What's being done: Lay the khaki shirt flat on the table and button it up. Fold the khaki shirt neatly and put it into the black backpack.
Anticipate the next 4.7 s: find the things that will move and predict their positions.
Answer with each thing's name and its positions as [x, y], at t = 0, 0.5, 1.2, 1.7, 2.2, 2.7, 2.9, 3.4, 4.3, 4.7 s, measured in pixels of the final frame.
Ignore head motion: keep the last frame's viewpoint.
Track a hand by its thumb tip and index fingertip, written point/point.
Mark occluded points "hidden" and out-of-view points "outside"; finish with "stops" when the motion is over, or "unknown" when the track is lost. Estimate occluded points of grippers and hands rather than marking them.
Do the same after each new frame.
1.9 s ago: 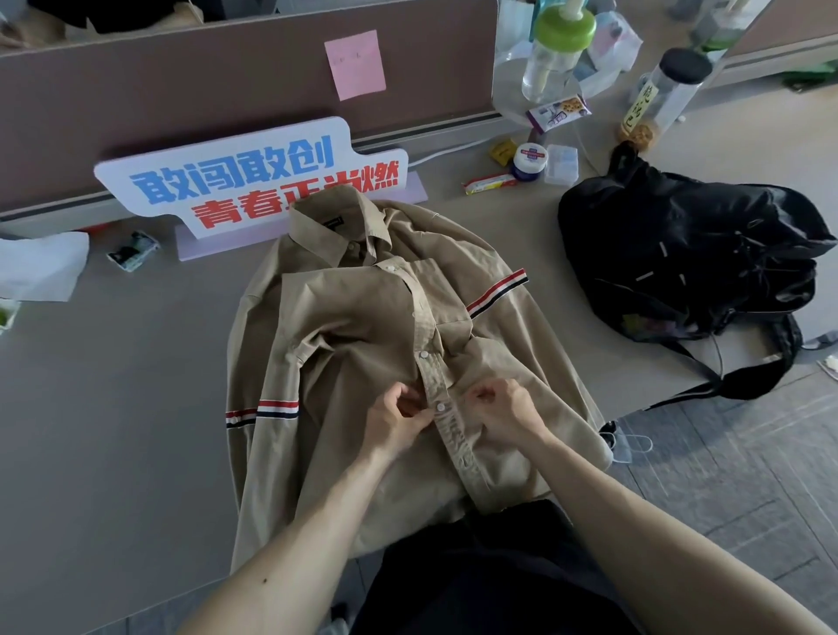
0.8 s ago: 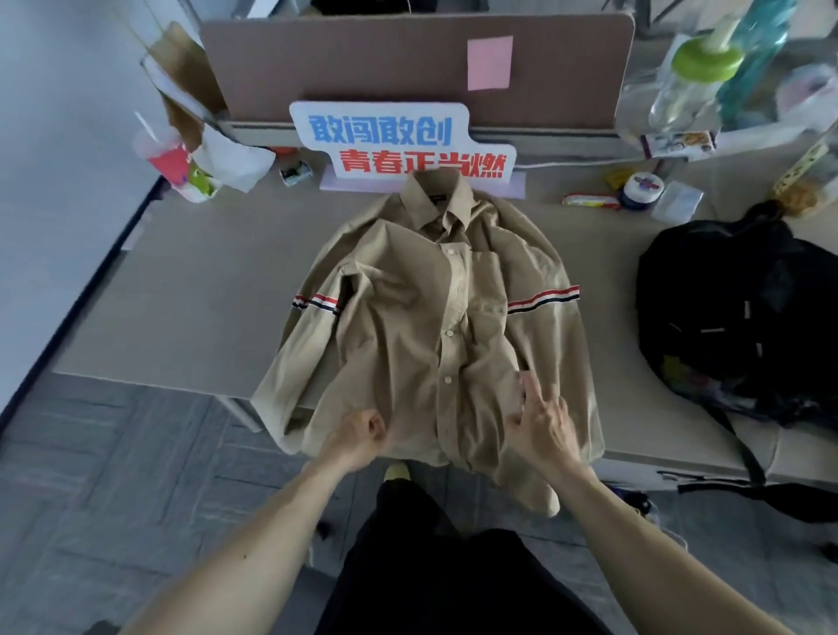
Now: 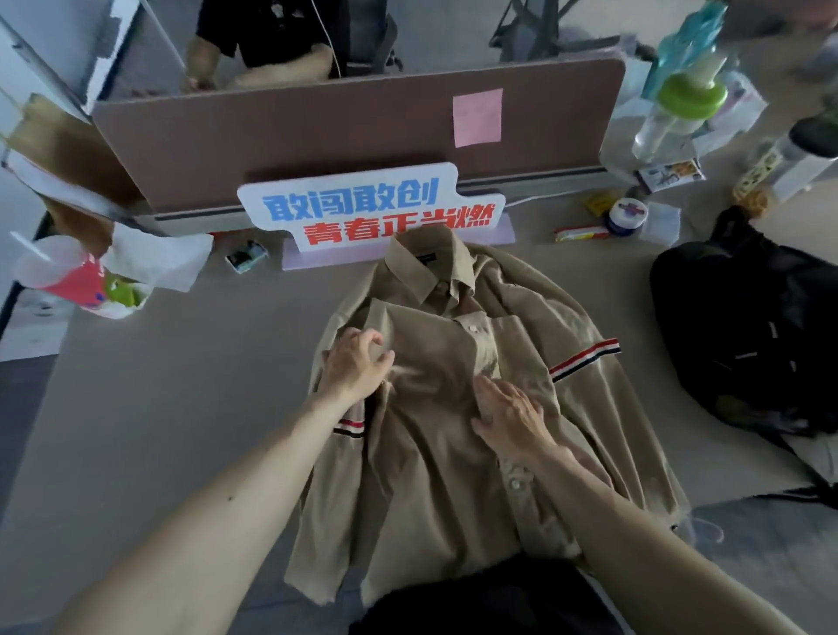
khaki shirt: [458, 406] [460, 384] [476, 342] [472, 379] [474, 384] [414, 397] [400, 397] [413, 404] [470, 391] [474, 386]
left hand: [390, 352]/[379, 346] [403, 282]/[393, 249] [414, 198]/[408, 194] [358, 335]/[331, 329] [244, 414]/[250, 425] [152, 357]/[150, 345] [298, 397]/[283, 400] [474, 425]/[455, 378] [502, 471]/[469, 405] [506, 476]/[472, 408]
right hand: [477, 421]/[474, 388] [490, 291]/[470, 272] [476, 190]/[490, 198] [449, 331]/[436, 307] [402, 405]/[406, 361] [351, 450]/[351, 409] [361, 419]/[358, 417] [544, 404]/[585, 390] [746, 256]/[761, 256] [710, 240]/[718, 232]

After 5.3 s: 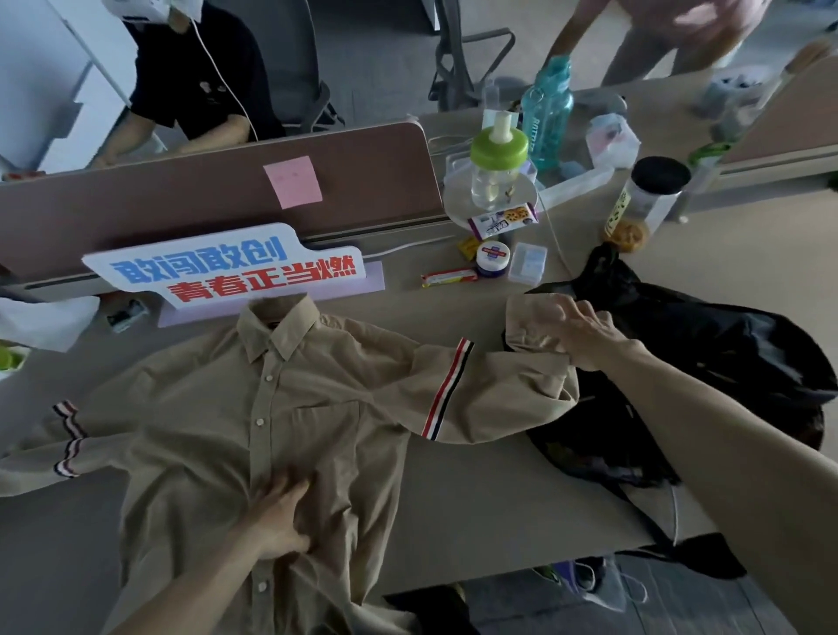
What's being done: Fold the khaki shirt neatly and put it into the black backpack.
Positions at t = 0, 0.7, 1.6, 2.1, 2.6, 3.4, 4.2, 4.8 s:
khaki shirt: [262, 445] [262, 450] [253, 461] [244, 472] [244, 504] [229, 497] [248, 491] [243, 480]
left hand: [315, 540]/[304, 468] [320, 544]/[314, 474] [263, 522]/[253, 502] [147, 622]/[121, 614] [124, 633]/[135, 634] outside outside outside
right hand: [557, 352]/[528, 324] [550, 360]/[553, 351] [399, 464]/[422, 485] [336, 616]/[352, 623] [354, 618]/outside [317, 615]/[321, 613] [339, 607]/[352, 558] [329, 581]/[333, 546]

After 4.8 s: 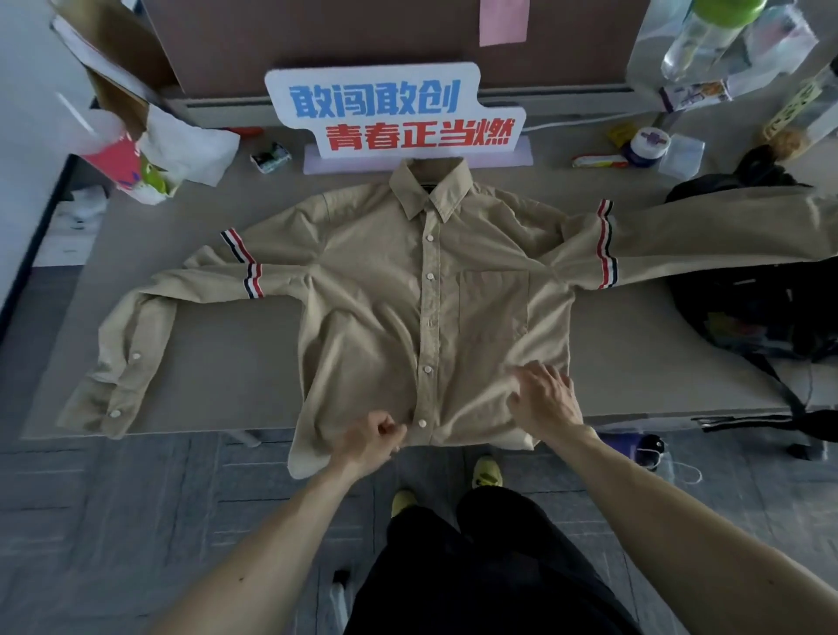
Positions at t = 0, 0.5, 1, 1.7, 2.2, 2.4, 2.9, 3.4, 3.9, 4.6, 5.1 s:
khaki shirt: [432, 308] [431, 301] [390, 298] [348, 287] [349, 276] [347, 274] [286, 262] [331, 257] [427, 282] [436, 288] [428, 295]
left hand: [403, 428]/[391, 442] [279, 395]/[273, 401] [122, 355]/[106, 369] [51, 327]/[45, 317] [54, 306]/[72, 315] [61, 301]/[71, 303] outside/[19, 200] [215, 121]/[228, 150] [423, 273]/[432, 224] [350, 261]/[343, 239] [364, 268]/[345, 243]
right hand: [517, 394]/[510, 373] [402, 357]/[389, 333] [283, 341]/[282, 308] [226, 294]/[226, 270] [213, 326]/[218, 299] [218, 297]/[225, 271] [283, 294]/[298, 266] [233, 191]/[277, 162] [477, 213]/[482, 215] [521, 260]/[546, 232] [489, 295]/[504, 266]

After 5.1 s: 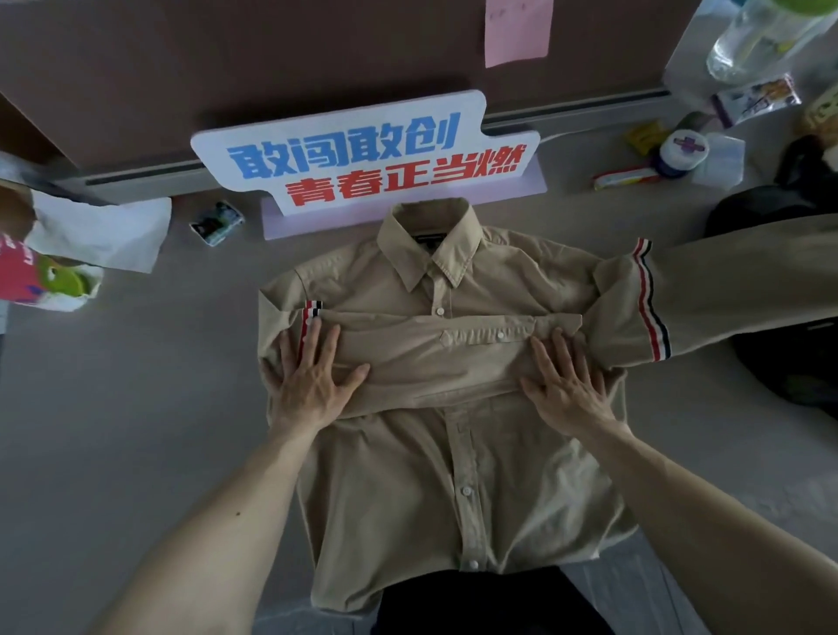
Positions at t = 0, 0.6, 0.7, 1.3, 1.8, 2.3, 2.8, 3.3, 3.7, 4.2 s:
khaki shirt: [452, 393] [459, 408] [459, 408] [516, 401] [565, 388] [604, 356] [634, 346] [630, 400] [520, 397] [455, 398]
left hand: [366, 367]/[335, 330] [401, 369]/[374, 331] [445, 372]/[437, 335] [724, 357]/[709, 314] outside/[833, 271] outside outside outside [574, 291]/[568, 283] [313, 360]/[306, 343]
right hand: [524, 379]/[536, 337] [608, 387]/[595, 377] [659, 383]/[648, 378] outside outside outside outside outside [601, 361]/[565, 286] [568, 359]/[562, 310]

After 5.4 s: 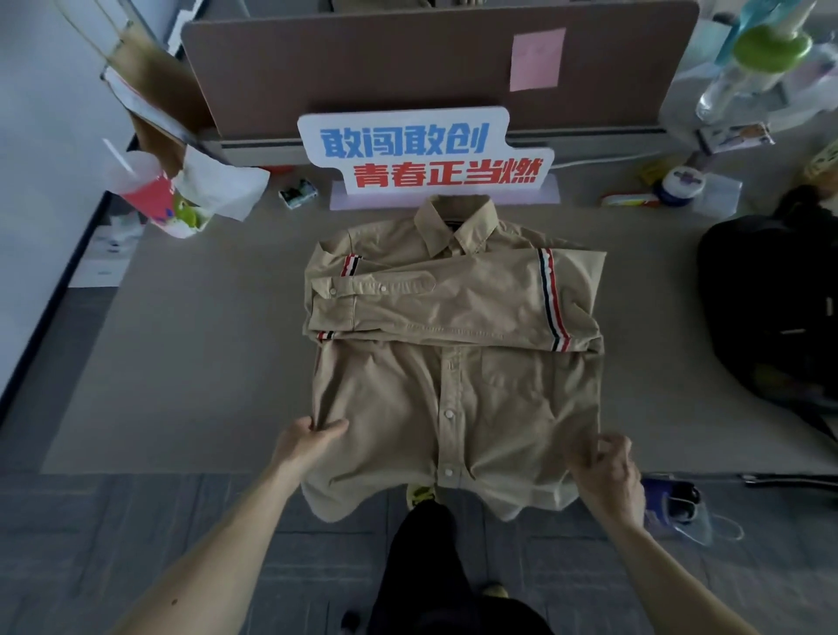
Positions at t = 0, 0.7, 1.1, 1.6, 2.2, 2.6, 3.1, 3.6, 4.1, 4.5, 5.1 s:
khaki shirt: [454, 351] [456, 411] [479, 454] [484, 390] [454, 289] [453, 298] [456, 300] [453, 300] [452, 310] stops
left hand: [345, 418]/[333, 428] [343, 552]/[341, 545] [354, 589]/[350, 533] [340, 368]/[335, 334] [319, 236]/[330, 241] [325, 263]/[319, 268] [329, 309]/[314, 321] [319, 346]/[321, 365] [301, 361]/[299, 369] [366, 308]/[365, 291] [424, 296]/[423, 268]
right hand: [569, 444]/[597, 448] [565, 521]/[567, 520] [607, 552]/[598, 523] [644, 367]/[633, 356] [598, 248]/[594, 234] [558, 249]/[569, 261] [569, 283]/[586, 295] [581, 346]/[595, 373] [598, 365]/[608, 378] [519, 307]/[531, 276] [486, 292]/[496, 266]

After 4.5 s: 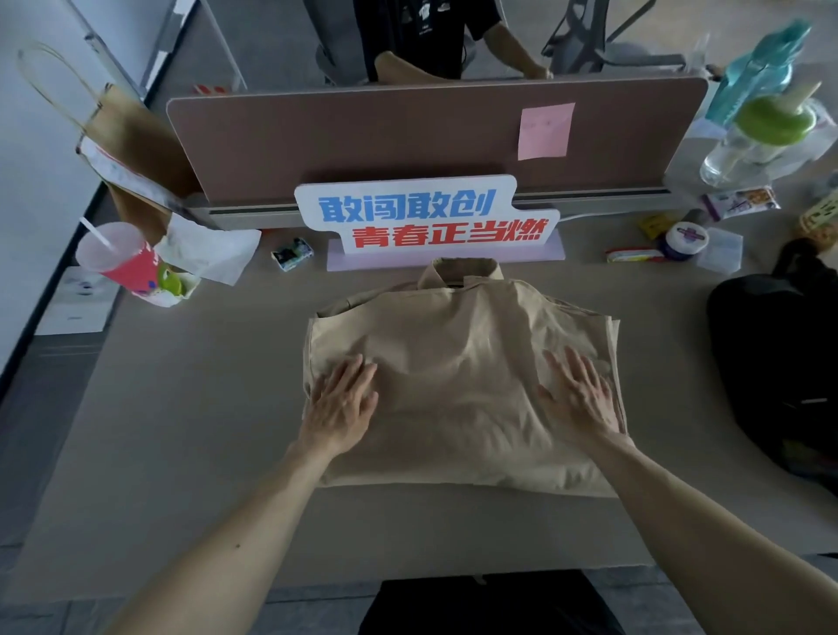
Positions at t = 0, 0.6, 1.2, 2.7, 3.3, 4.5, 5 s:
khaki shirt: [462, 386] [464, 384] [464, 384] [460, 392] [495, 378] [542, 379] [541, 377]
left hand: [375, 393]/[371, 368] [435, 373]/[432, 340] [403, 348]/[379, 318] [342, 391]/[309, 381] [402, 377]/[416, 311] [556, 415]/[529, 365] [542, 469]/[511, 394]
right hand: [538, 386]/[548, 350] [501, 367]/[509, 335] [541, 352]/[558, 324] [515, 423]/[519, 386] [466, 418]/[472, 372] [592, 441]/[595, 388] [581, 488]/[576, 442]

